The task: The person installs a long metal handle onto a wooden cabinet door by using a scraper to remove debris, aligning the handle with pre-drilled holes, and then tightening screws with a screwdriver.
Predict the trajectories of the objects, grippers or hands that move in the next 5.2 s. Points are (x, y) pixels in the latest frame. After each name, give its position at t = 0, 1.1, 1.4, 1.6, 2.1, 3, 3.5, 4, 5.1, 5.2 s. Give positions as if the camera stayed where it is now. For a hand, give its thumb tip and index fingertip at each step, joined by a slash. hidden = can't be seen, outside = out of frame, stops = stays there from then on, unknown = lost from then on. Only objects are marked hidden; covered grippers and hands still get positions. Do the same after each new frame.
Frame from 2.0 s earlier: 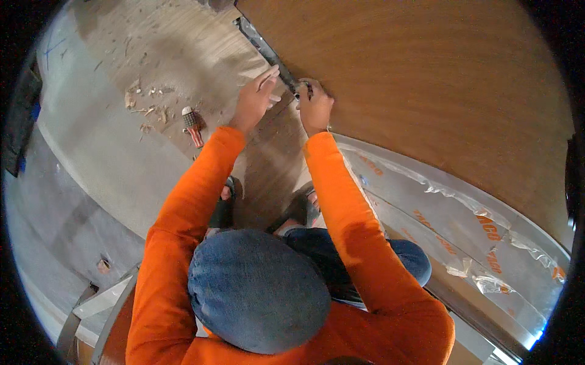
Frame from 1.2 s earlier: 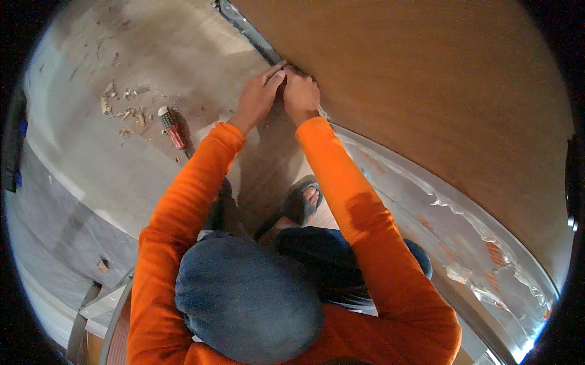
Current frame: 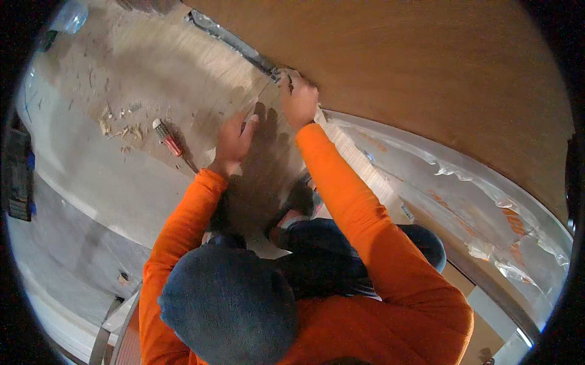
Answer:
red-handled screwdriver: (169, 140) (169, 140) (169, 140) (169, 140) (169, 140) (169, 140) (169, 140) (165, 132) outside outside
small metal wrench: (282, 78) (272, 80) (253, 69) (264, 74) (279, 97) (246, 50) (221, 33) (256, 60) (471, 328) (480, 328)
left hand: (255, 117)/(253, 101) (241, 108)/(243, 97) (250, 77)/(253, 70) (257, 78)/(260, 74) (287, 105)/(284, 87) (141, 113)/(139, 104) (145, 117)/(139, 107) (176, 134)/(157, 131) outside outside
right hand: (286, 77)/(287, 74) (277, 78)/(281, 79) (264, 81)/(266, 79) (267, 82)/(267, 76) (279, 93)/(277, 85) (238, 45)/(243, 44) (216, 36)/(224, 37) (251, 52)/(248, 48) (472, 329)/(468, 326) (482, 329)/(475, 327)

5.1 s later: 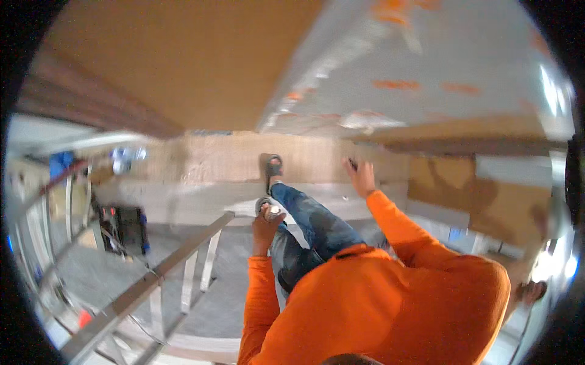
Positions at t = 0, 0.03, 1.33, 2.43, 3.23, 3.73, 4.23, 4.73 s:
red-handled screwdriver: (272, 214) (274, 212) (447, 88) outside outside (431, 16) (425, 29) (428, 57)
small metal wrench: (353, 164) (362, 160) (476, 90) (473, 45) outside outside outside outside
wooden door with TACO film panel: (448, 126) (448, 126) (477, 80) (466, 24) (477, 42) (463, 57) (472, 62) (484, 83)
left hand: (282, 215)/(273, 211) (284, 214)/(276, 210) (432, 88)/(426, 61) (419, 5)/outside (410, 8)/(419, 16) (410, 23)/(423, 37) (404, 34)/(425, 58) (409, 62)/(430, 91)
right hand: (345, 163)/(353, 165) (354, 159)/(362, 162) (470, 75)/(473, 91) (466, 38)/(456, 39) outside outside outside (268, 3)/outside

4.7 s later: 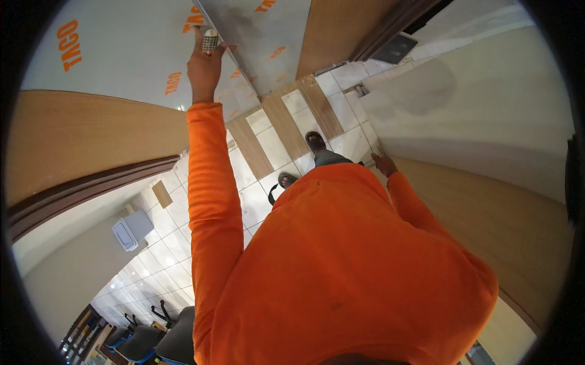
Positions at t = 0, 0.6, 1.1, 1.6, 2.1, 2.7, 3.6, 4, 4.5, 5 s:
red-handled screwdriver: (210, 42) (204, 29) (212, 29) (214, 30) (216, 31) (202, 63) (234, 70) (255, 81) (259, 89) (263, 87)
small metal wrench: (376, 157) (381, 157) (382, 147) (393, 152) (401, 149) (381, 131) (358, 78) (344, 69) (338, 68) (335, 68)
wooden door with TACO film panel: (114, 87) (116, 80) (136, 88) (160, 109) (142, 95) (90, 121) (165, 128) stops
left hand: (226, 42)/(198, 29) (221, 26)/(190, 17) (223, 30)/(194, 18) (223, 29)/(197, 19) (231, 27)/(202, 19) (222, 54)/(198, 50) (241, 60)/(220, 63) (259, 74)/(245, 72) (261, 84)/(254, 81) (265, 81)/(258, 80)
right hand: (370, 153)/(378, 167) (378, 150)/(384, 167) (379, 140)/(386, 155) (387, 145)/(395, 158) (402, 144)/(404, 151) (388, 132)/(385, 131) (356, 76)/(355, 76) (342, 70)/(343, 68) (340, 70)/(339, 68) (336, 69)/(336, 69)

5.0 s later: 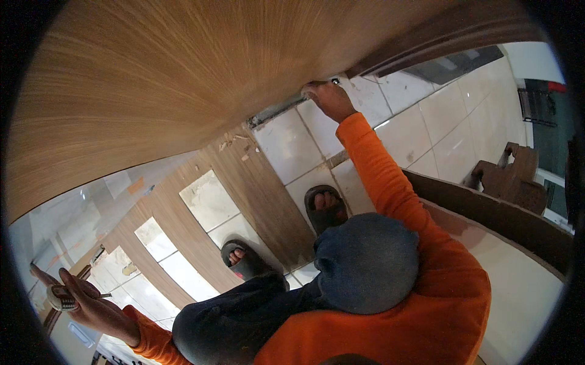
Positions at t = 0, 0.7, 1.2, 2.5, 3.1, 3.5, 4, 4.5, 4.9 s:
red-handled screwdriver: (66, 297) (66, 297) (68, 291) (59, 307) (66, 296) (68, 282) (69, 274) (70, 280) (71, 274)
small metal wrench: (306, 92) (304, 96) (297, 95) (309, 92) (311, 86) (315, 91) (316, 83) (322, 89) (319, 89)
left hand: (63, 272)/(53, 268) (65, 272)/(49, 266) (63, 267)/(54, 257) (55, 279)/(41, 279) (75, 279)/(57, 270) (68, 266)/(57, 258) (75, 266)/(63, 255) (82, 267)/(63, 256) (72, 259)/(65, 251)
right hand: (309, 96)/(308, 93) (305, 102)/(306, 97) (300, 102)/(299, 98) (310, 94)/(308, 87) (316, 93)/(313, 86) (314, 94)/(312, 88) (311, 93)/(310, 86) (322, 93)/(320, 87) (320, 92)/(317, 85)

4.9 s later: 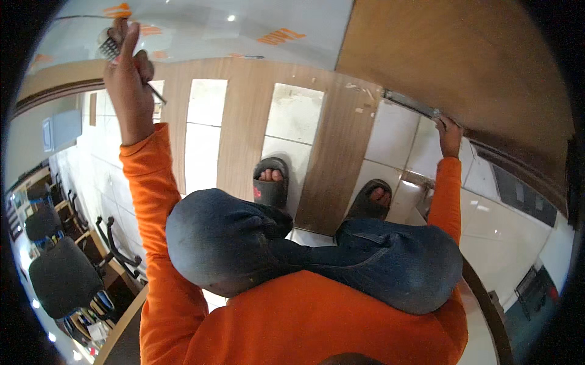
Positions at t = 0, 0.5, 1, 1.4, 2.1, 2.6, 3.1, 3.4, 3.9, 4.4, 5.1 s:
red-handled screwdriver: (112, 47) (110, 48) (111, 45) (104, 54) (109, 57) (106, 60) (109, 60) (109, 61) (106, 64) (112, 59) (117, 59)
left hand: (133, 32)/(131, 21) (128, 45)/(126, 25) (132, 47)/(127, 26) (129, 40)/(119, 24) (132, 60)/(129, 26) (130, 58)/(122, 27) (126, 45)/(124, 31) (127, 50)/(123, 32) (123, 46)/(119, 33) (130, 41)/(126, 29) (133, 54)/(127, 33)
right hand: (437, 121)/(439, 115) (429, 115)/(431, 112) (441, 126)/(443, 119) (431, 116)/(434, 112) (442, 126)/(442, 121) (422, 116)/(423, 114) (441, 125)/(441, 120) (436, 122)/(436, 118) (435, 120)/(436, 115) (439, 123)/(439, 119) (430, 117)/(431, 114)

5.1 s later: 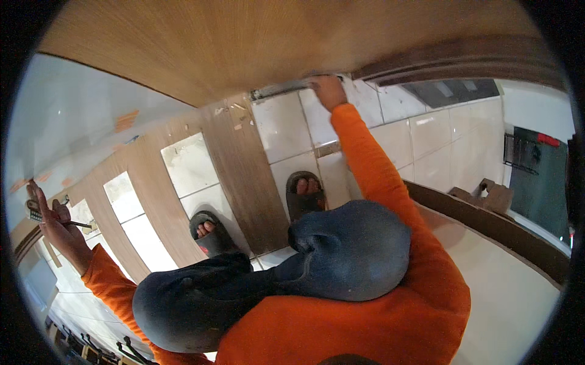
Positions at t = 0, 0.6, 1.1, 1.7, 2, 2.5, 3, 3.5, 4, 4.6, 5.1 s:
red-handled screwdriver: (37, 213) (32, 220) (35, 211) (36, 241) (38, 241) (42, 235) (42, 235) (42, 231) (42, 236) (45, 232) (44, 224)
small metal wrench: (314, 81) (327, 79) (305, 81) (326, 83) (317, 83) (306, 80) (323, 80) (314, 82) (319, 78) (325, 85) (303, 82)
left hand: (44, 201)/(31, 187) (51, 204)/(35, 189) (40, 192)/(30, 187) (51, 222)/(30, 202) (54, 223)/(31, 203) (53, 220)/(35, 205) (48, 212)/(34, 197) (49, 212)/(36, 197) (53, 216)/(35, 201) (51, 213)/(37, 195) (53, 203)/(43, 195)
right hand: (310, 86)/(309, 83) (328, 87)/(325, 82) (302, 88)/(305, 86) (323, 88)/(322, 84) (313, 89)/(313, 83) (308, 87)/(305, 85) (320, 86)/(317, 82) (309, 86)/(311, 80) (314, 85)/(316, 78) (321, 90)/(320, 85) (304, 91)/(301, 87)

